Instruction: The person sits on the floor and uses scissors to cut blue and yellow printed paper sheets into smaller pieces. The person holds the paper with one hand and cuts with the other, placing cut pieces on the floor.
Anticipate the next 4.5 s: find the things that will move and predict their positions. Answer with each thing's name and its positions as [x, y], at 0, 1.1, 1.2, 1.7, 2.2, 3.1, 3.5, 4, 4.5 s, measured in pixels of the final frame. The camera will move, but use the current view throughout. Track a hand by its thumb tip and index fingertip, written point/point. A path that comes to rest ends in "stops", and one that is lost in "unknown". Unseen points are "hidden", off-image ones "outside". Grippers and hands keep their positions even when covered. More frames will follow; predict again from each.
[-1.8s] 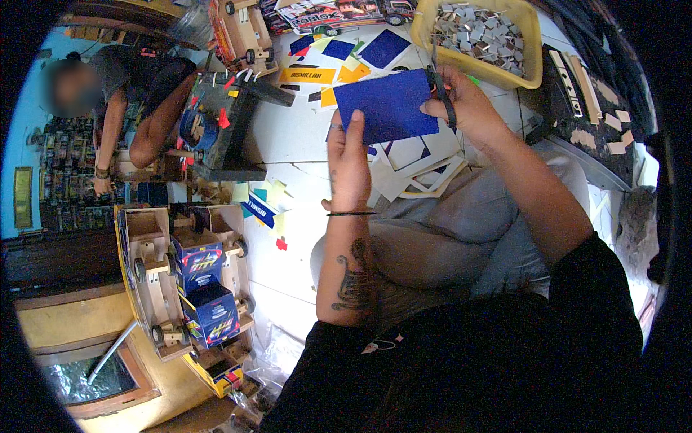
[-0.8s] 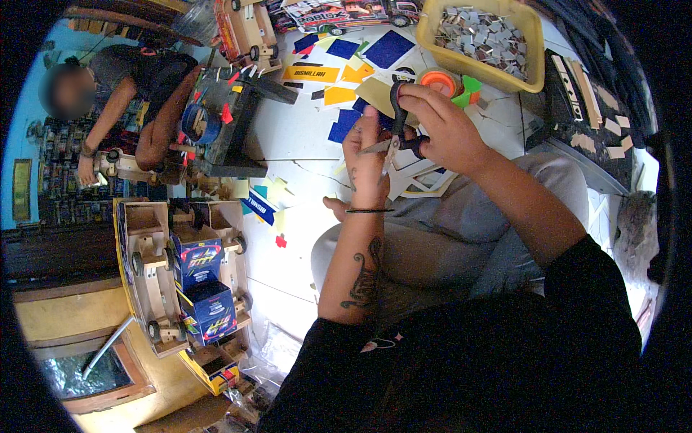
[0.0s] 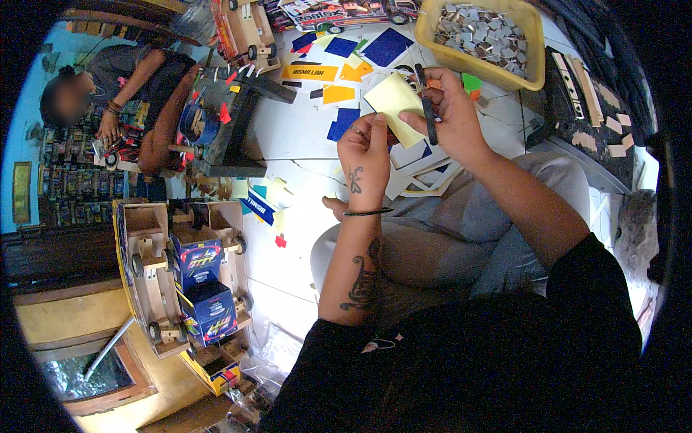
black-handled scissors: [425, 100] [442, 80] [440, 76] [443, 73] [407, 134] [401, 140] [401, 139] [401, 134] [401, 132]
glossy blue sticker sheet: [396, 108] [397, 110] [397, 106] [387, 103] [323, 104] [352, 96] [351, 95] [363, 95] [365, 96]
left hand: [380, 115]/[389, 119] [375, 114]/[387, 115] [376, 113]/[387, 114] [358, 113]/[363, 118] [318, 119]/[319, 121] [346, 112]/[346, 118] [344, 111]/[345, 119] [354, 112]/[355, 119] [358, 112]/[358, 121]
right hand: [405, 116]/[419, 80] [410, 101]/[416, 84] [411, 98]/[416, 84] [419, 99]/[427, 72] [394, 154]/[415, 149] [390, 170]/[420, 158] [391, 170]/[422, 156] [390, 166]/[421, 155] [391, 163]/[421, 152]

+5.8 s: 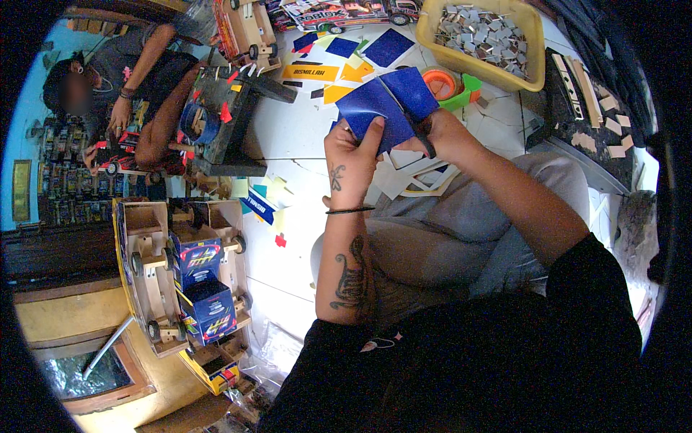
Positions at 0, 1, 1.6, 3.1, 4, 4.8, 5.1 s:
black-handled scissors: [414, 126] [412, 124] [412, 124] [470, 52] [464, 58] [461, 55] [449, 63]
glossy blue sticker sheet: [381, 108] [379, 107] [379, 107] [375, 133] [297, 109] [257, 98] [289, 202]
left hand: [379, 118]/[380, 127] [378, 119]/[378, 128] [376, 118]/[376, 126] [386, 146]/[360, 135] [298, 116]/[301, 116] [254, 110]/[256, 115] [287, 204]/[287, 206]
right hand: [393, 147]/[395, 120] [392, 143]/[394, 114] [394, 146]/[400, 122] [448, 49]/[450, 68] [449, 57]/[447, 69] [445, 57]/[445, 70] [433, 69]/[434, 75]

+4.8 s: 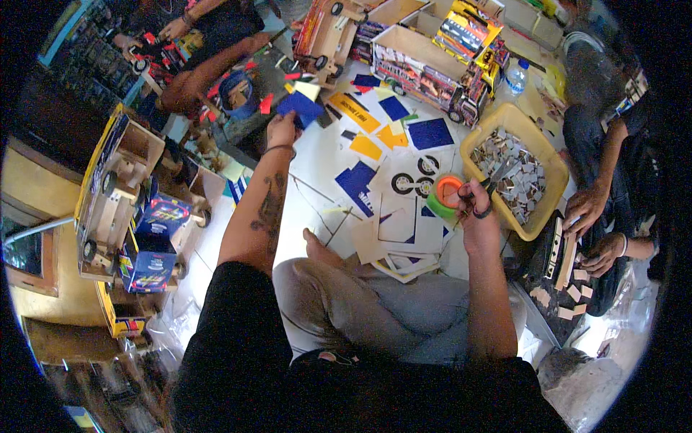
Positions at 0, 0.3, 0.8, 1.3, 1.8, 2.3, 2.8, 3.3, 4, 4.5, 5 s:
black-handled scissors: [488, 188] [474, 189] [461, 194] [492, 187] [470, 191] [443, 211] [421, 207] [412, 205] [398, 200] [413, 192] [487, 180]
glossy blue sticker sheet: [301, 107] [270, 210] [245, 200] stops
blue plastic container: [238, 94] [238, 94] [238, 94] [238, 94] [238, 94] [238, 94] [247, 97] [564, 204] [579, 289] [574, 292] [574, 292]
left hand: [291, 115]/[290, 120] [267, 210]/[265, 212] [248, 219]/[246, 221] [262, 225]/[258, 218] [274, 269]/[268, 262] [253, 141]/[232, 121] [255, 123]/[251, 111] [521, 230]/[526, 215] [554, 304]/[555, 300] [543, 272]/[557, 257] [359, 189]/[343, 174]
right hand: [475, 183]/[468, 191] [460, 187]/[457, 189] [444, 195]/[449, 187] [474, 184]/[480, 180] [447, 191]/[454, 196] [425, 224]/[447, 220] [406, 216]/[427, 214] [400, 202]/[413, 195] [403, 213]/[413, 206] [409, 202]/[423, 195] [469, 174]/[474, 174]

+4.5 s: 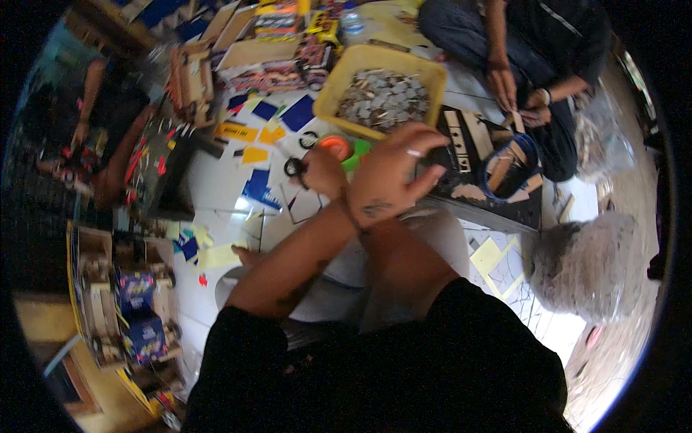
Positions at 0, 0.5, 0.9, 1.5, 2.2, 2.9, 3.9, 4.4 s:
black-handled scissors: [295, 170] [339, 123] [322, 138] [314, 146] [329, 147] [331, 136] [362, 104] [367, 106]
yellow and white BISMILLAH sheet: [256, 134] [256, 134] [256, 134] [261, 125] [232, 125] [242, 163] [288, 166] [286, 174]
left hand: [426, 168]/[430, 145] [267, 192]/[252, 187] [254, 144]/[239, 152] [261, 131]/[250, 136] [222, 126]/[219, 126] [231, 175]/[238, 166] [282, 202]/[252, 164] [280, 195]/[278, 198]
right hand: [296, 180]/[307, 167] [318, 128]/[330, 125] [302, 151]/[311, 149] [293, 166]/[307, 159] [310, 166]/[322, 152] [308, 153]/[319, 127] [327, 133]/[335, 89] [339, 122]/[352, 99]

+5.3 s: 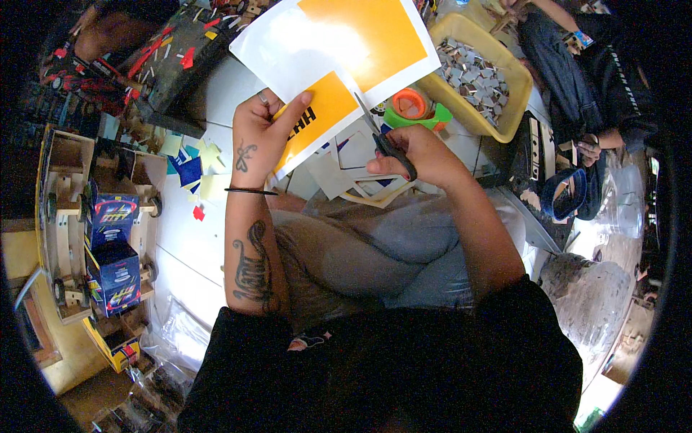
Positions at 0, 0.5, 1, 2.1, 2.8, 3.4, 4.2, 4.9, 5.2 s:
yellow and white BISMILLAH sheet: [337, 74] [337, 74] [336, 75] [341, 86] [348, 85] [352, 86] [350, 89] [343, 92] [354, 101]
left hand: [308, 96]/[279, 125] [307, 96]/[280, 126] [306, 96]/[279, 125] [314, 107]/[291, 132] [319, 106]/[294, 130] [324, 109]/[297, 132] [322, 112]/[304, 133] [319, 112]/[308, 128] [328, 120]/[328, 128]

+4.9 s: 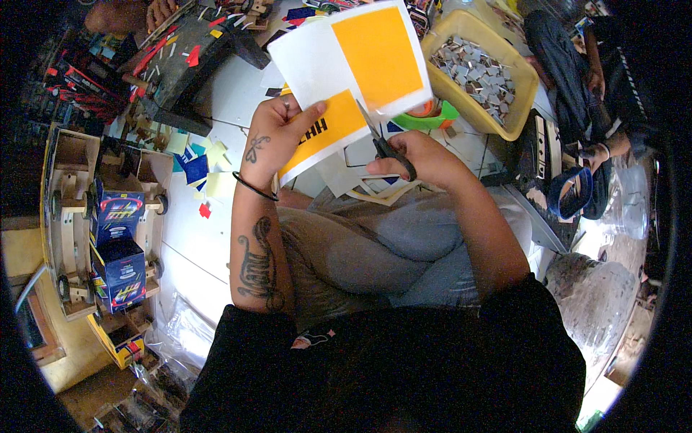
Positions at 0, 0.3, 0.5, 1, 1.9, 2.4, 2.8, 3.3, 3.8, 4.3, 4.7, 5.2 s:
black-handled scissors: [378, 141] [384, 138] [387, 138] [387, 138] [388, 138] [423, 143] [423, 126] [437, 109] [422, 111] [374, 145] [378, 141] [377, 137]
yellow and white BISMILLAH sheet: [349, 89] [360, 98] [361, 95] [361, 93] [362, 96] [334, 100] [374, 157] [369, 113] [355, 109] [333, 89] [348, 97] [354, 98]
left hand: [325, 109]/[314, 125] [334, 117]/[334, 125] [337, 115]/[339, 120] [336, 113]/[338, 119] [340, 118]/[339, 125] [327, 119]/[327, 125] [352, 154]/[345, 134] [332, 96]/[346, 98] [338, 104]/[335, 105] [315, 90]/[315, 95] [341, 100]/[339, 99] [345, 101]/[343, 100]
right hand: [367, 171]/[390, 172] [368, 167]/[385, 165] [367, 163]/[382, 152] [365, 159]/[375, 144] [366, 160]/[372, 142] [414, 157]/[414, 144] [411, 136]/[419, 100] [416, 108]/[434, 78] [406, 114]/[426, 86] [366, 172]/[383, 170] [363, 166]/[390, 171] [362, 165]/[391, 167]

